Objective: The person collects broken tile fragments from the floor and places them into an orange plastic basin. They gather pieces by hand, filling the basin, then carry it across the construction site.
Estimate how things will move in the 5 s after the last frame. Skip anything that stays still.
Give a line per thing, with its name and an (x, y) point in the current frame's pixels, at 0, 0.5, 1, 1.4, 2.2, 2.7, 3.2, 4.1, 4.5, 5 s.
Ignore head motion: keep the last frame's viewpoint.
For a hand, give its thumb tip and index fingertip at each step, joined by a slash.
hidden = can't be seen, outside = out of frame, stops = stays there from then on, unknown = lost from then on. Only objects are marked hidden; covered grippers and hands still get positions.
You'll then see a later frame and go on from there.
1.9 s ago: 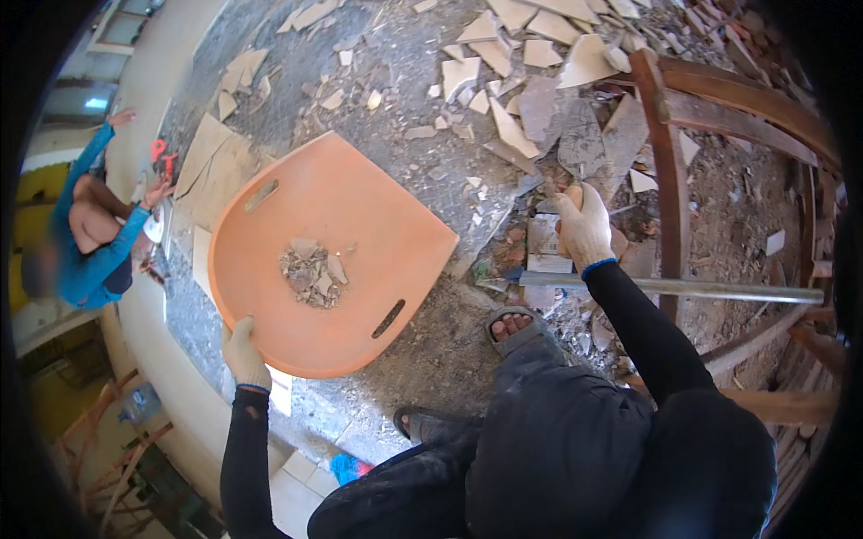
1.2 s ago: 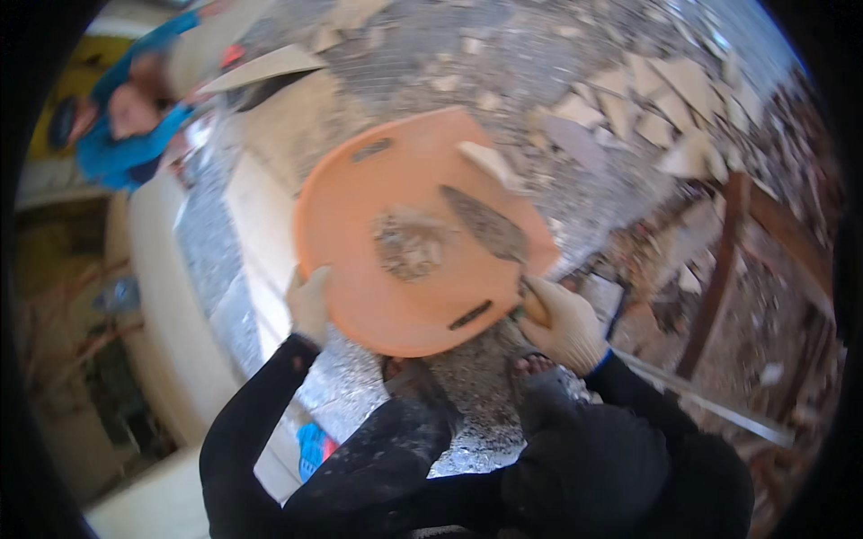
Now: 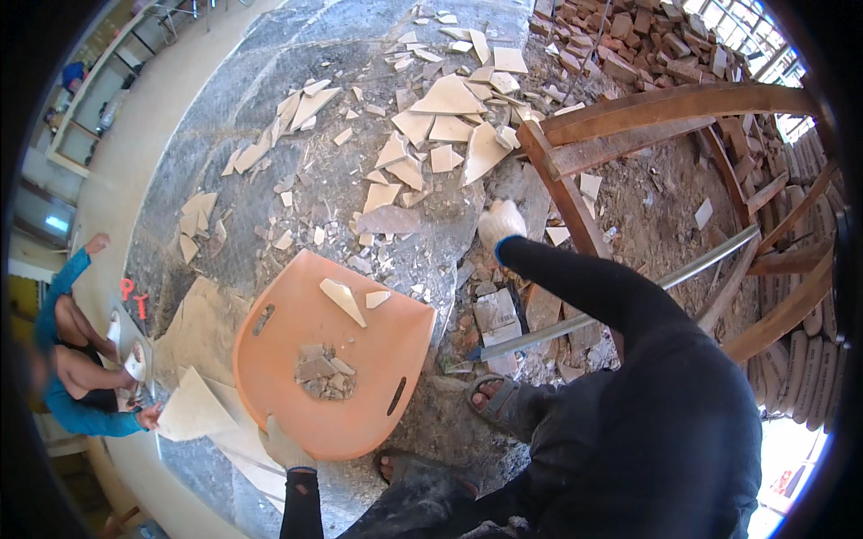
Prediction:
wooden-handled metal trowel: (494, 193) (482, 183) (494, 176) (437, 179) (509, 155) (486, 158) (389, 292) (491, 157) (476, 152) (415, 179)
grey-pink tile shard: (388, 221) (388, 221) (388, 221) (388, 221) (388, 221) (388, 221) (319, 238) (302, 252) stops
right hand: (483, 223)/(492, 222) (475, 206)/(477, 200) (485, 193)/(498, 192) (476, 227)/(473, 199) (531, 183)/(538, 181) (485, 188)/(494, 192) (438, 312)/(436, 301) (497, 182)/(505, 178) (484, 178)/(491, 168) (436, 199)/(439, 192)

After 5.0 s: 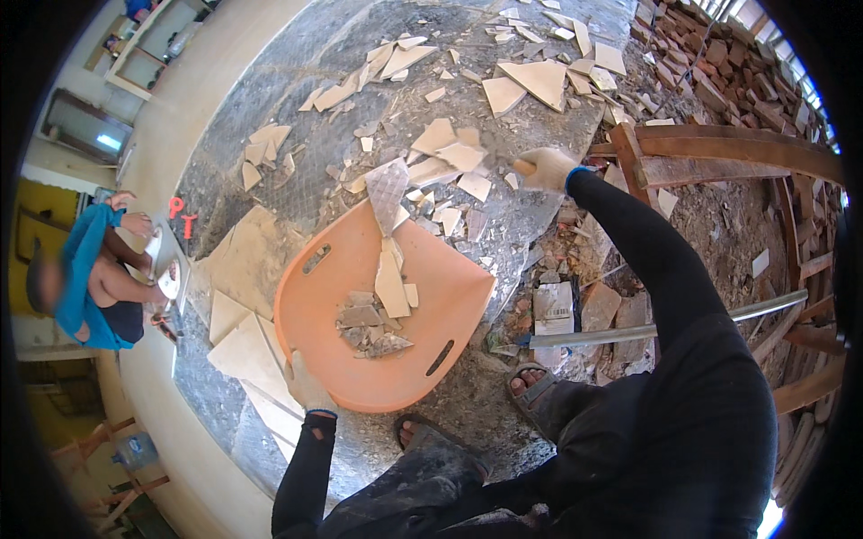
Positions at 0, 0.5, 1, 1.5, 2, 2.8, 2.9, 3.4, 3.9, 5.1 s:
orange plastic basin: (379, 310) (381, 310) (373, 311) (378, 313) (372, 322) (374, 330) (373, 329) (375, 336) (382, 334) (382, 315)
wooden-handled metal trowel: (502, 152) (454, 261) (432, 129) (412, 252) (554, 173) (424, 184) (413, 157) (407, 229) (487, 201) (486, 212)
medium triangular cream tile shard: hidden (419, 199) (419, 199) (440, 272) (432, 292) stops
broad cream tile shard: hidden hidden hidden (333, 232) (318, 328) stops
left hand: (295, 354)/(298, 344) (302, 354)/(306, 346) (278, 349)/(293, 332) (294, 354)/(306, 345) (285, 359)/(292, 359) (292, 377)/(300, 371) (294, 376)/(303, 370) (299, 383)/(310, 380) (284, 298)/(265, 294) (258, 340)/(291, 337)
right hand: (520, 177)/(523, 170) (514, 267)/(505, 257) (460, 149)/(464, 146) (478, 263)/(467, 252) (561, 205)/(571, 208) (446, 214)/(451, 207) (435, 180)/(446, 175) (456, 258)/(456, 243) (510, 246)/(519, 224) (474, 263)/(470, 267)

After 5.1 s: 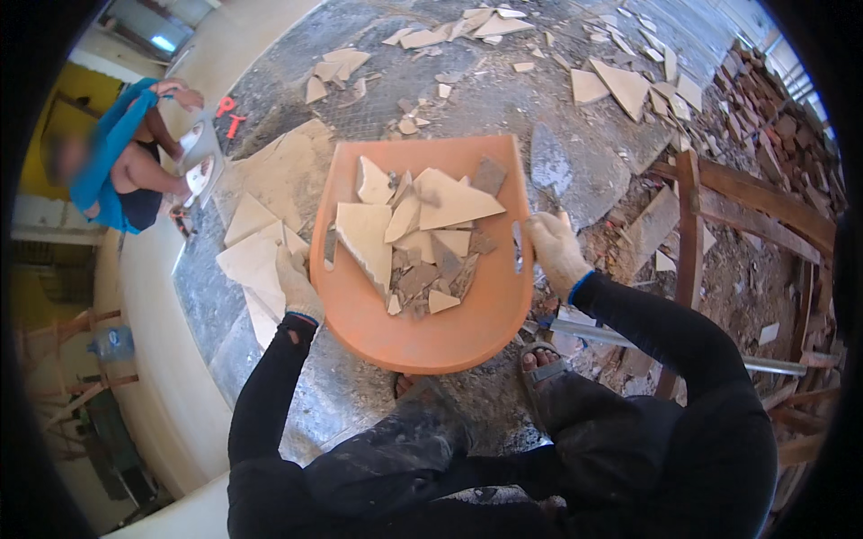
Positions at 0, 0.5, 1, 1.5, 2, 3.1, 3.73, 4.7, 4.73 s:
orange plastic basin: (422, 252) (391, 287) (392, 288) (366, 303) (391, 297) (400, 270) (399, 282) stops
wooden-handled metal trowel: (553, 178) (553, 178) (551, 185) (538, 254) (503, 165) (424, 147) (441, 181) (433, 224) (438, 232)
left hand: (282, 247)/(317, 252) (303, 237)/(300, 229) (318, 343)/(316, 322) (283, 347)/(279, 314) (313, 354)/(307, 323) (332, 338)/(334, 335) (338, 351)/(332, 334) (326, 333)/(338, 323) (325, 330)/(335, 322)
right hand: (529, 227)/(521, 231) (500, 305)/(505, 294) (554, 233)/(574, 228) (542, 308)/(553, 291) (519, 203)/(525, 194) (478, 157)/(458, 145) (491, 189)/(478, 177) (492, 221)/(471, 202) (496, 226)/(476, 206)

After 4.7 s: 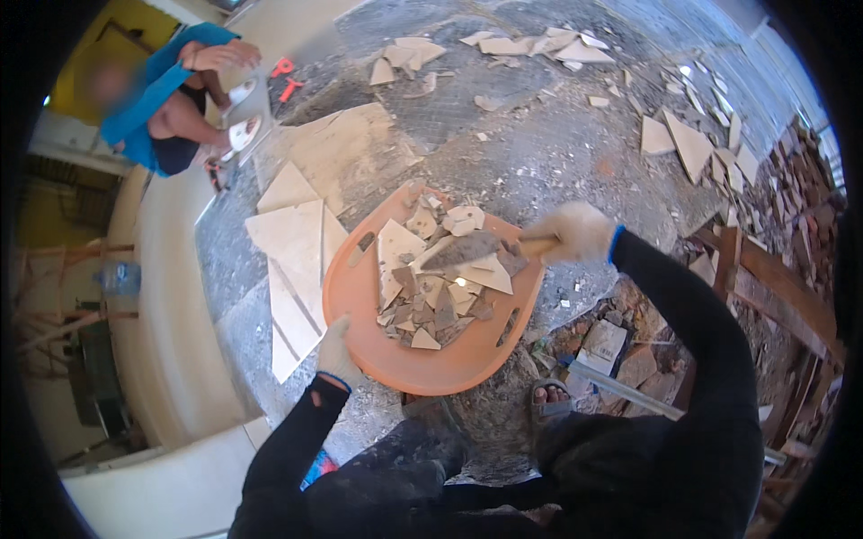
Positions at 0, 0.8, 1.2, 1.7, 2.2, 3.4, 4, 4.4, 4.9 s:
orange plastic basin: (433, 290) (443, 278) (443, 280) (447, 265) (444, 253) (441, 255) (467, 256) (467, 259) (436, 252)
wooden-handled metal trowel: (485, 248) (579, 214) stops
left hand: (348, 318)/(358, 311) (391, 201)/(381, 213) (360, 217)/(355, 214) (338, 196)/(355, 202) (369, 228)/(347, 207) (363, 225)/(354, 219) (386, 224)/(375, 226) (379, 228)/(371, 228) (345, 211)/(350, 208)
right hand: (544, 255)/(528, 230) (535, 295)/(533, 304) (531, 284)/(528, 288) (537, 249)/(534, 261) (644, 309)/(656, 309) (679, 300)/(676, 305) (670, 285)/(680, 273) (663, 288)/(673, 276) (618, 280)/(630, 272)

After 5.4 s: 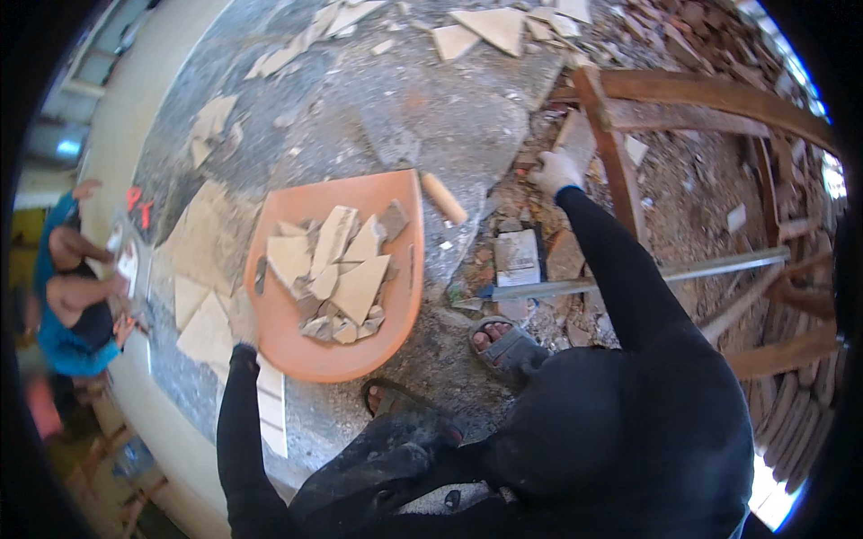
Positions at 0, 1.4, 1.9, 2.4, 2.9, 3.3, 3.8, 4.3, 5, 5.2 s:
orange plastic basin: (337, 275) (309, 268) (310, 275) (314, 286) (337, 276) (314, 276) (309, 269) (305, 273) (308, 282) (327, 281)
small grey-backed tile shard: hidden (632, 164) (632, 164) (628, 148) (611, 147) (586, 146) hidden hidden hidden hidden
small squarish tile shard: (635, 150) (635, 150) (635, 150) (627, 144) (614, 143) (595, 141) hidden hidden hidden hidden
left hand: (238, 292)/(244, 284) (232, 300)/(223, 294) (246, 330)/(254, 321) (257, 346)/(260, 340) (257, 346)/(264, 343) (266, 351)/(256, 346) (245, 342)/(246, 333) (254, 349)/(255, 341) (255, 362)/(256, 348) (258, 361)/(265, 352)
right hand: (532, 174)/(542, 164) (484, 169)/(490, 155) (613, 192)/(632, 150) (625, 157)/(628, 139) (646, 162)/(651, 161) (562, 188)/(568, 179) (642, 148)/(639, 151) (626, 176)/(631, 179) (609, 144)/(612, 142) (614, 143)/(619, 141)

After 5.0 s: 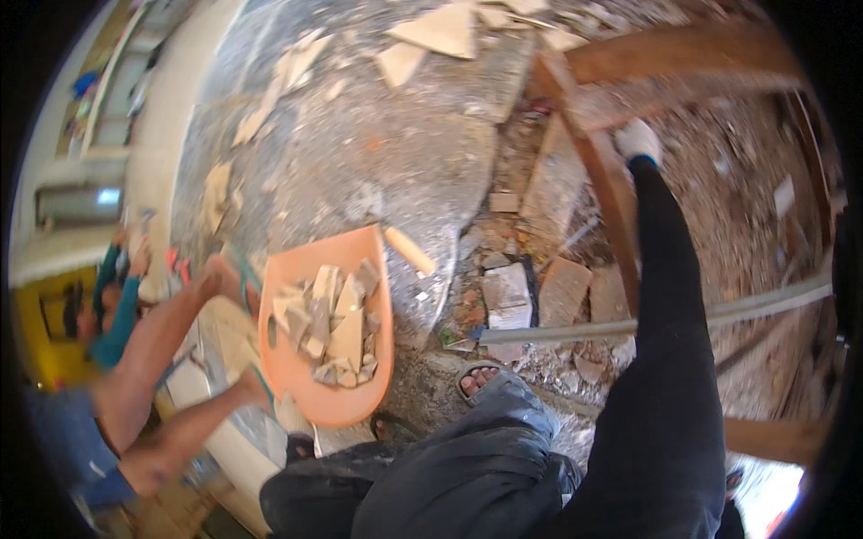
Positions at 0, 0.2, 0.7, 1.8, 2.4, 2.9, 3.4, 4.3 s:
large triangular cream tile: (250, 373) (250, 373) (250, 373) (250, 373) (258, 367) (253, 366) (247, 368) (362, 352)
left hand: (288, 395)/(289, 383) (290, 394)/(295, 386) (295, 381)/(293, 378) (289, 388)/(299, 383) (286, 388)/(292, 383) (271, 394)/(281, 381) (261, 378)/(259, 376) (302, 410)/(308, 398)
right hand: (621, 129)/(625, 125) (628, 126)/(634, 121) (648, 112)/(657, 116) (481, 335)/(483, 324) (508, 343)/(507, 334) (510, 340)/(508, 333) (504, 345)/(503, 334) (493, 353)/(492, 344)

